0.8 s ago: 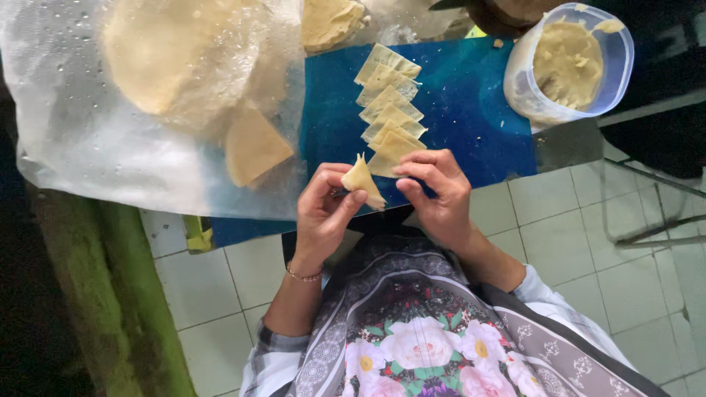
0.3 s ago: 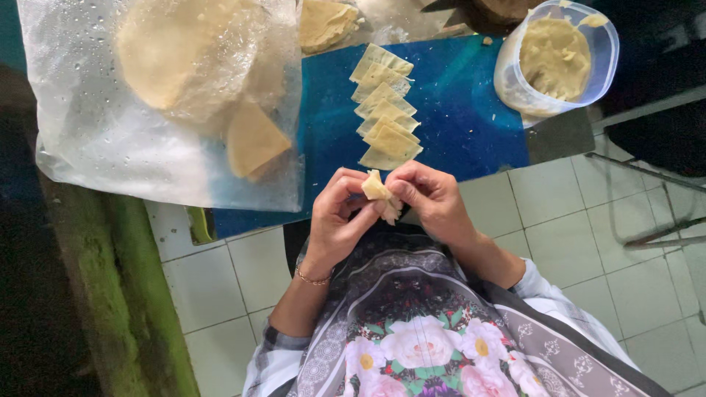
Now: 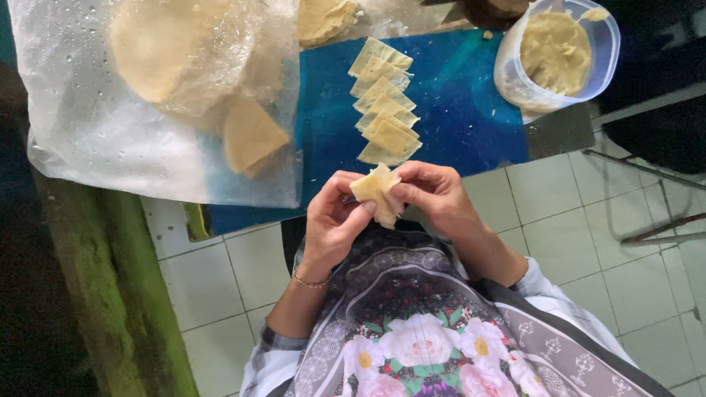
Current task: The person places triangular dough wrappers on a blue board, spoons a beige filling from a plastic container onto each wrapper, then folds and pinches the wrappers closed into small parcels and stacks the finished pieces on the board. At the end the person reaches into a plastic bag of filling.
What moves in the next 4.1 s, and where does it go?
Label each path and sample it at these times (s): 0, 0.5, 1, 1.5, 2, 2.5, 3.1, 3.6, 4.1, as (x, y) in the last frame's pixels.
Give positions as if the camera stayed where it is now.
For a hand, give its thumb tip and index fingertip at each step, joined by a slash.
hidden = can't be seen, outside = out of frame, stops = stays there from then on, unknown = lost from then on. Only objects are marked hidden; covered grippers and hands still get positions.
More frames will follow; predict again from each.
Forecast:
small stack of triangular dough wrappers: (376, 193) (332, 197) (363, 193) (382, 208) (394, 171) (325, 14) (329, 7) stops
left hand: (371, 203)/(366, 195) (326, 214)/(316, 202) (369, 203)/(361, 196) (384, 213)/(371, 207) (373, 208)/(385, 185) (379, 192)/(380, 180) (365, 181)/(366, 175) stops
right hand: (396, 188)/(391, 184) (417, 164)/(420, 157) (400, 182)/(405, 168) (394, 214)/(390, 204) (403, 175)/(397, 169) (344, 31)/(328, 14) (543, 120)/(543, 72) (515, 118)/(504, 94) (513, 115)/(518, 97)

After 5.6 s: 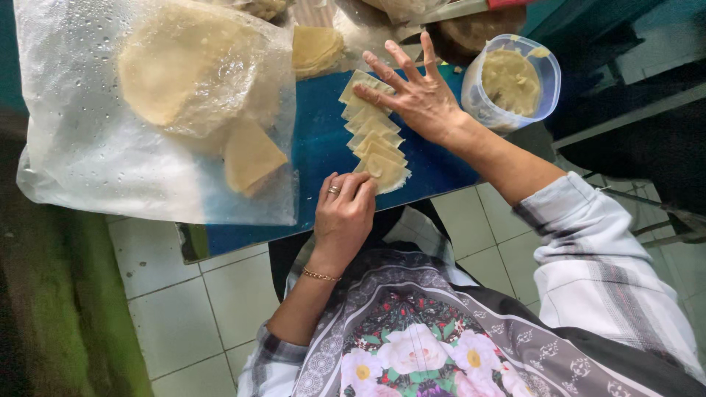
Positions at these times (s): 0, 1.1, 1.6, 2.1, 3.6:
left hand: (371, 192)/(372, 184) (364, 190)/(366, 183) (363, 187)/(363, 182) (353, 176)/(354, 171) (363, 194)/(363, 186)
right hand: (395, 92)/(355, 91) (388, 129)/(356, 118) (385, 56)/(357, 27) (466, 131)/(479, 87) outside

